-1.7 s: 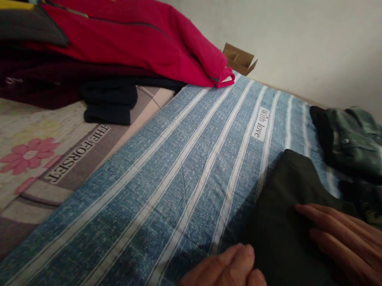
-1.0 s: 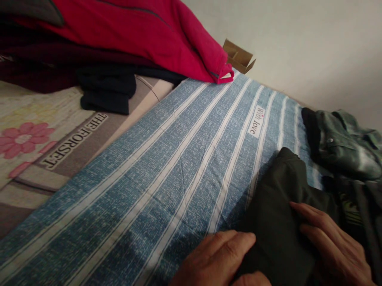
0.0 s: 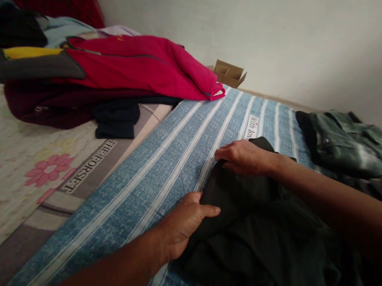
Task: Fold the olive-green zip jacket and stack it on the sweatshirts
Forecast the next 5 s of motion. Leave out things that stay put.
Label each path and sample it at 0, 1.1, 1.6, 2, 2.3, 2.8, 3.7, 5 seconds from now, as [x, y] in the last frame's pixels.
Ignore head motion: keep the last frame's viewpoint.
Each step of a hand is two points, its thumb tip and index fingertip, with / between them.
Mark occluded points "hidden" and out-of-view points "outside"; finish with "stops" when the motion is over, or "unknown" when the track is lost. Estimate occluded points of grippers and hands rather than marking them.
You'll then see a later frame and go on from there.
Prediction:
right hand: [228, 162]/[224, 164] [235, 205]/[234, 211] [234, 209]/[233, 213] [232, 212]/[231, 214] [233, 214]/[232, 217] [233, 211]/[236, 215] [233, 211]/[235, 214] [230, 195]/[238, 188]

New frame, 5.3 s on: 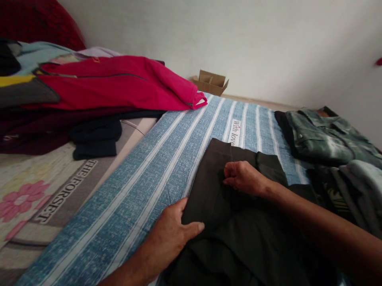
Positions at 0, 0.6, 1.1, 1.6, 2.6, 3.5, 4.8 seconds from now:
olive-green zip jacket: [242, 226] [246, 225] [257, 237] [252, 221] [239, 221] [237, 207] [233, 210]
left hand: [205, 226]/[208, 204] [184, 234]/[184, 206] [217, 276]/[243, 245] [232, 284]/[269, 253] [214, 172]/[209, 168] [218, 155]/[216, 145] [219, 154]/[216, 146]
right hand: [226, 183]/[228, 181] [261, 182]/[257, 179] [326, 248]/[285, 222] [335, 282]/[293, 243] [259, 146]/[258, 135] [274, 165]/[271, 162] [230, 173]/[225, 167]

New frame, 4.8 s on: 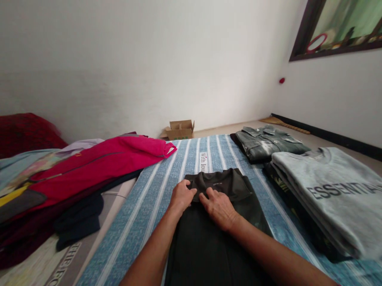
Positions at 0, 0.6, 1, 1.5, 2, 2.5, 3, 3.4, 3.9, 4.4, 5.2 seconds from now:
olive-green zip jacket: [220, 234] [218, 242] [218, 238] [220, 237] [219, 236] [225, 235] [227, 229] [220, 224] [221, 222] [226, 236] [225, 230]
left hand: [195, 189]/[192, 183] [194, 197]/[193, 180] [195, 190]/[207, 176] [199, 186]/[205, 188] [206, 183]/[208, 187] [235, 193]/[230, 196] [220, 181]/[222, 183] [202, 178]/[206, 179] [203, 174]/[203, 177] [203, 172]/[202, 175] [204, 181]/[195, 183]
right hand: [205, 201]/[202, 198] [203, 200]/[204, 204] [208, 203]/[207, 189] [212, 201]/[207, 192] [208, 202]/[209, 198] [249, 198]/[240, 196] [238, 182]/[233, 180] [228, 177]/[223, 176] [228, 171]/[225, 173] [226, 173]/[229, 175] [231, 177]/[235, 177]

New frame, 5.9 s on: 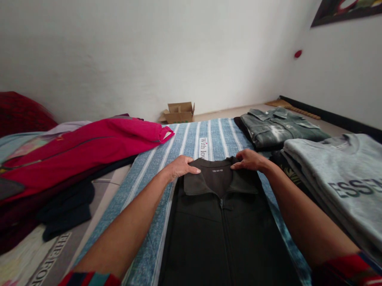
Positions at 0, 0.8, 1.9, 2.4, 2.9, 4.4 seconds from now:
olive-green zip jacket: [223, 222] [218, 217] [219, 226] [218, 224] [219, 224] [215, 220]
left hand: [201, 173]/[197, 171] [197, 171]/[194, 168] [207, 191]/[194, 171] [200, 190]/[199, 180] [203, 188]/[201, 187] [212, 186]/[199, 170]
right hand: [232, 168]/[242, 166] [227, 164]/[233, 163] [223, 192]/[231, 170] [231, 193]/[233, 183] [233, 193]/[231, 194] [216, 190]/[229, 187]

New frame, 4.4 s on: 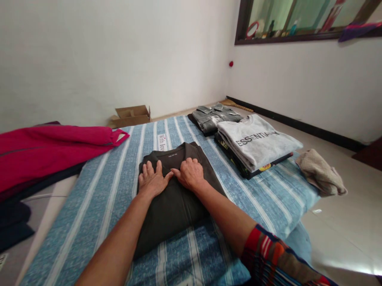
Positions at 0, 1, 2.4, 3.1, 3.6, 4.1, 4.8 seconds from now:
olive-green zip jacket: [176, 195] [180, 198] stops
left hand: [171, 171]/[158, 163] [172, 179]/[157, 168] [163, 162]/[153, 158] [168, 164]/[166, 167] [173, 164]/[172, 166] stops
right hand: [171, 170]/[184, 167] [166, 176]/[178, 172] [171, 179]/[181, 176] stops

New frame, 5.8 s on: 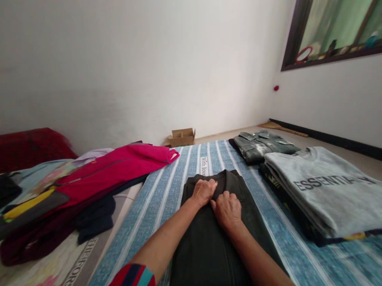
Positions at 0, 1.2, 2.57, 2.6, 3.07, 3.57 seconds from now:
olive-green zip jacket: [222, 227] [216, 220] [219, 225] [220, 226] [219, 225] [223, 226]
left hand: [217, 183]/[213, 186] [229, 173]/[228, 176] [210, 193]/[207, 184] [210, 194]/[206, 185] [209, 199]/[204, 189] [188, 203]/[184, 203]
right hand: [214, 202]/[221, 200] [221, 195]/[222, 193] [216, 201]/[225, 199] [217, 201]/[226, 200] [224, 204]/[227, 204] [253, 198]/[255, 198]

